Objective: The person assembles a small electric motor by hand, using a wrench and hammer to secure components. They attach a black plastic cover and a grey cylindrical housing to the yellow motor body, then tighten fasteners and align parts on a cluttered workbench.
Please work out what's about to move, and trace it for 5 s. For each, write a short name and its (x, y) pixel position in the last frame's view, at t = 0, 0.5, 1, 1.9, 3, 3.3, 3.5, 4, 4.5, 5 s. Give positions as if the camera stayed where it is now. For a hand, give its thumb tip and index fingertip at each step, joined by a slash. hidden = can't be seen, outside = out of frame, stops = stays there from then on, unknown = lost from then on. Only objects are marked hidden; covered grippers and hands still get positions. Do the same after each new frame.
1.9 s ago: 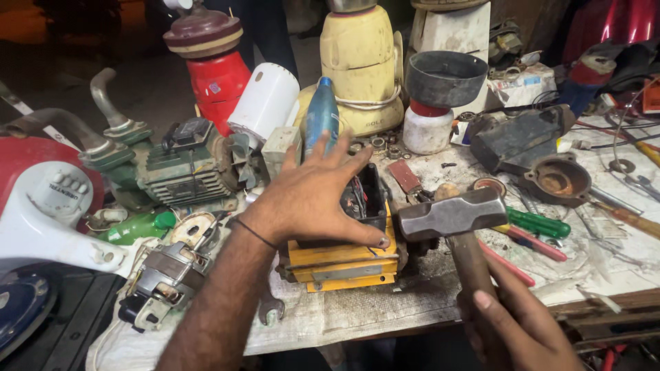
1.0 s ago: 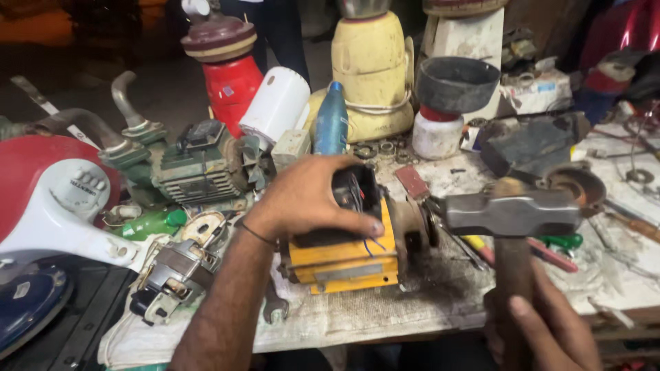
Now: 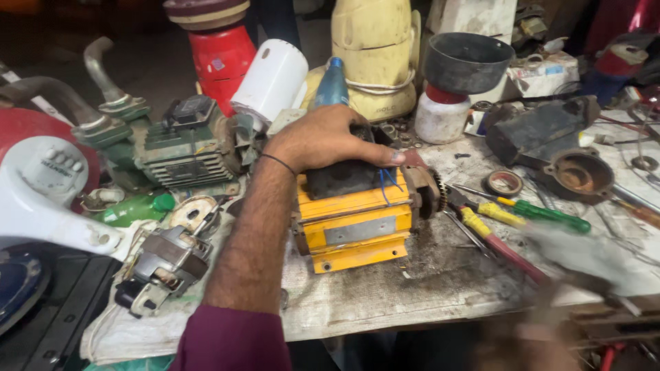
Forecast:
yellow electric motor with black terminal box: (353, 201) (351, 215) (349, 212) (347, 212) (372, 213) (368, 216) (364, 213) (345, 233) (330, 231) (337, 229)
steel hammer with brown handle: (557, 289) (541, 194) (492, 188) (554, 197) stops
small silver wrench: (469, 235) (469, 235) (469, 235) (469, 235) (469, 235) (469, 235) (469, 235) (467, 221) (466, 208) (465, 198)
left hand: (390, 163)/(368, 142) (400, 198)/(359, 130) (278, 240)/(283, 230) (298, 262)/(280, 186) (263, 183)/(273, 179) (321, 129)/(341, 142) (317, 132)/(343, 145) (285, 204)/(283, 192) (237, 193)/(266, 189) (267, 191)/(285, 203)
right hand: (524, 310)/(514, 279) (531, 234)/(558, 188) (470, 210)/(461, 173) (385, 228)/(391, 138) (422, 211)/(432, 171) (416, 277)/(431, 247) (418, 265)/(424, 249) (419, 222)/(411, 201) (463, 239)/(462, 237) (481, 214)/(462, 204)

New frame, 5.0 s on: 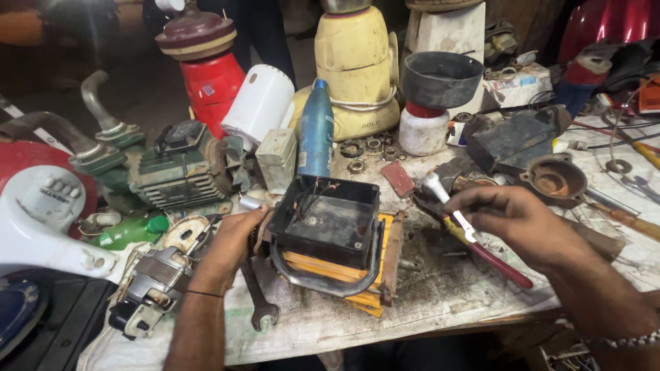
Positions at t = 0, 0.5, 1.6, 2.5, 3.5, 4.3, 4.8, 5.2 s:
yellow electric motor with black terminal box: (330, 243) (342, 242) stops
small silver wrench: (451, 207) (460, 188) (431, 178) (424, 187) (404, 211) (434, 176) (422, 175) (423, 183)
right hand: (468, 222)/(449, 212) (459, 195)/(449, 187) (430, 187)/(428, 145) (430, 172)/(416, 168) (419, 213)/(402, 192) (436, 171)/(428, 140) (420, 173)/(411, 145) (425, 167)/(416, 151)

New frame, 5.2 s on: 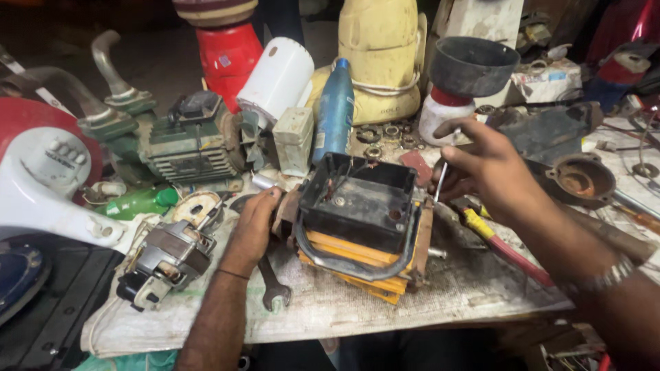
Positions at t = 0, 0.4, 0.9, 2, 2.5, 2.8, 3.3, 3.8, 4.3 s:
yellow electric motor with black terminal box: (357, 227) (358, 224) (358, 224) (360, 222) (361, 223) (363, 223) (363, 221) (357, 225) (343, 229)
small silver wrench: (443, 173) (467, 147) (429, 197) (443, 186) (467, 271) (474, 263) (485, 253) (494, 244) (454, 234)
left hand: (273, 194)/(288, 198) (274, 189)/(291, 199) (274, 191)/(295, 205) (273, 196)/(289, 201) (275, 192)/(297, 202) (276, 192)/(298, 203) (274, 191)/(297, 205) (271, 200)/(291, 203) (262, 207)/(281, 206)
right hand: (447, 157)/(438, 140) (472, 126)/(460, 117) (448, 203)/(438, 182) (463, 186)/(458, 167) (478, 276)/(471, 253) (472, 316)/(440, 294) (457, 290)/(438, 271) (513, 249)/(510, 229) (455, 241)/(453, 233)

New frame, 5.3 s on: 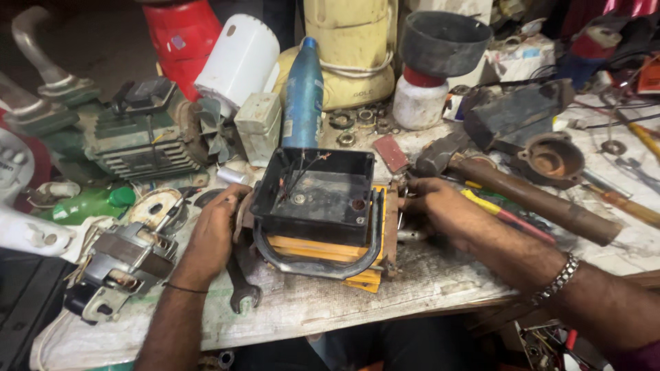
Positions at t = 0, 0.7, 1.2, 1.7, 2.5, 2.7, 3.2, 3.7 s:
yellow electric motor with black terminal box: (319, 218) (324, 219) (320, 219) (323, 218) (327, 219) (332, 220) (342, 211) (356, 211)
small silver wrench: (402, 204) (419, 214) (414, 218) (408, 200) (454, 181) (428, 192) (431, 210) (431, 210)
left hand: (228, 201)/(254, 198) (234, 191)/(262, 196) (231, 192)/(257, 204) (231, 192)/(262, 202) (235, 193)/(261, 200) (238, 202)/(262, 195) (243, 192)/(264, 205) (254, 202)/(258, 193)
right hand: (397, 199)/(393, 194) (419, 228)/(417, 208) (416, 230)/(423, 217) (404, 205)/(404, 192) (458, 189)/(458, 175) (450, 214)/(453, 192) outside/(341, 353) (324, 312)/(322, 293)

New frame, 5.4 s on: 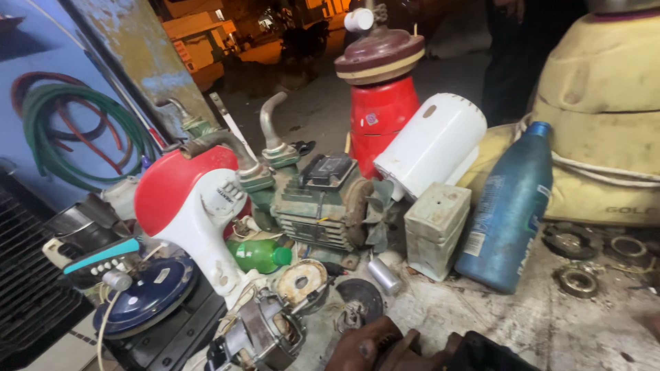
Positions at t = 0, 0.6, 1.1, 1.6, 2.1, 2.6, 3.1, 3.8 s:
yellow electric motor with black terminal box: (476, 358) (512, 355) (506, 358) (501, 364) outside (510, 367) (497, 366) (481, 350)
left hand: (367, 340)/(396, 343) (379, 308)/(409, 314) (389, 282)/(420, 285) (381, 302)/(392, 282) (383, 297)/(403, 314) (387, 290)/(394, 346) (374, 298)/(408, 304) (361, 295)/(391, 304)

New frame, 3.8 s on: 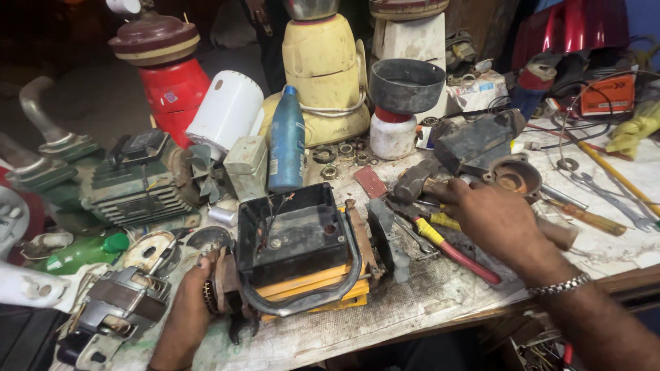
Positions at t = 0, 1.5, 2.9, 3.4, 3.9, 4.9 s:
yellow electric motor with black terminal box: (299, 254) (279, 264) (273, 265) (271, 264) (277, 262) (278, 261)
steel hammer with brown handle: (464, 202) (449, 258) (449, 250) (433, 267) (427, 262) (444, 248)
left hand: (200, 260)/(231, 257) (183, 271)/(212, 267) (176, 275)/(208, 262) (177, 287)/(201, 262) (191, 301)/(199, 264) (186, 273)/(209, 278)
right hand: (454, 209)/(459, 188) (466, 277)/(451, 258) (451, 279)/(441, 256) (445, 302)/(438, 268) (442, 286)/(431, 268) (453, 274)/(448, 250)

